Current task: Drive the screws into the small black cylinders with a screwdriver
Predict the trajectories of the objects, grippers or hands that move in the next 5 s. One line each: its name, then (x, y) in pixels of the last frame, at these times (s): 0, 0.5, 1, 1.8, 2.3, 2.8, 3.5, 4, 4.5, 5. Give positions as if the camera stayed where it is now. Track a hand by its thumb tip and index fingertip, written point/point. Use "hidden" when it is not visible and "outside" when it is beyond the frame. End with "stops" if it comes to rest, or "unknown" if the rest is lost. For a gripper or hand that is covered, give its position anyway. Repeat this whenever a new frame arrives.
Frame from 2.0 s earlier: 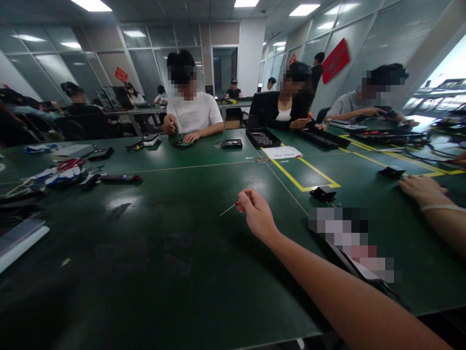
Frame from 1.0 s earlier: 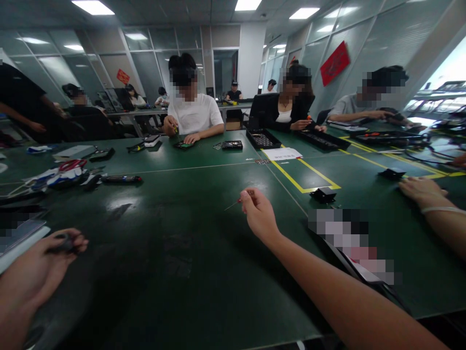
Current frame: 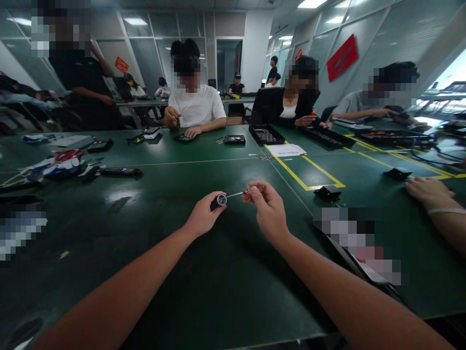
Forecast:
right hand: (251, 187)/(248, 186) (244, 193)/(242, 191) (247, 194)/(238, 190) (245, 195)/(240, 189) (245, 195)/(242, 188) (243, 197)/(240, 191) (247, 190)/(245, 192) (254, 183)/(251, 189) (240, 195)/(240, 195) (242, 195)/(241, 195)

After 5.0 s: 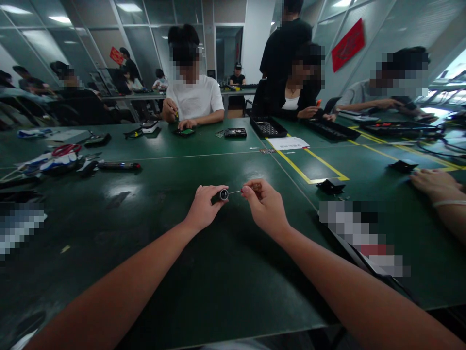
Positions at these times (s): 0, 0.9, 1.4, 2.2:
small precision screwdriver: (242, 192) (248, 188) stops
small black cylinder: (221, 196) (223, 197) (223, 198) (229, 207)
left hand: (226, 199)/(228, 189) (229, 203)/(230, 190) (229, 203)/(230, 191) (233, 213)/(236, 206)
right hand: (244, 188)/(243, 189) (253, 183)/(252, 186) (256, 181)/(254, 183) (257, 180)/(256, 182)

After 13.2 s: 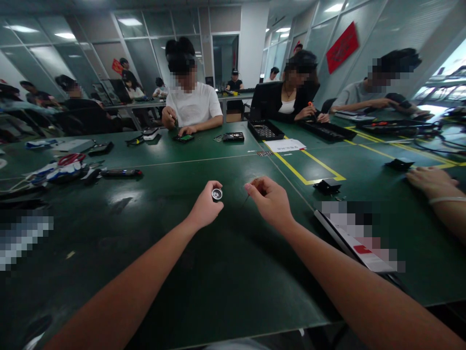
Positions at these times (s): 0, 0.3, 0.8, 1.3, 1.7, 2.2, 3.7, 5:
small precision screwdriver: (249, 195) (243, 190) (241, 192) (240, 191) (238, 195) stops
left hand: (219, 204)/(222, 189) (224, 205)/(228, 195) stops
right hand: (246, 185)/(251, 193) (246, 188)/(244, 186) (243, 190)/(242, 187) (245, 188)/(245, 186) (242, 193)/(238, 193) (245, 191)/(238, 193) (240, 196)/(240, 193) (243, 193)/(240, 189)

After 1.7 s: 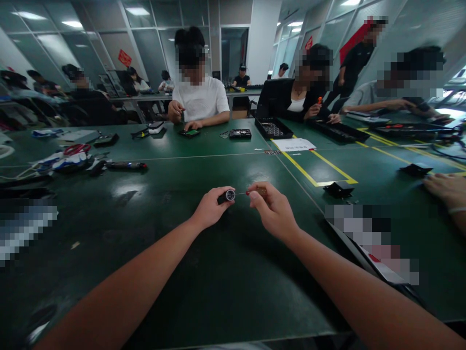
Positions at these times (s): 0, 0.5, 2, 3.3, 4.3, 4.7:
right hand: (252, 192)/(247, 192) (255, 190)/(247, 192) (249, 195)/(249, 192) (253, 191)/(249, 187) (257, 187)/(252, 189) (262, 181)/(258, 187)

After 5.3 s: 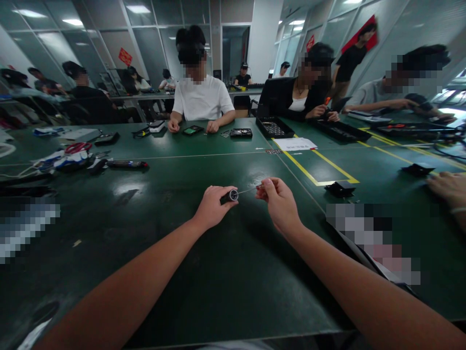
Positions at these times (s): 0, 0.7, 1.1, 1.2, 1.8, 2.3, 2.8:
right hand: (263, 179)/(261, 183) (263, 184)/(256, 182) (260, 186)/(257, 183) (260, 184)/(255, 189) (265, 176)/(261, 190) (262, 179)/(258, 186) (255, 185)/(253, 188)

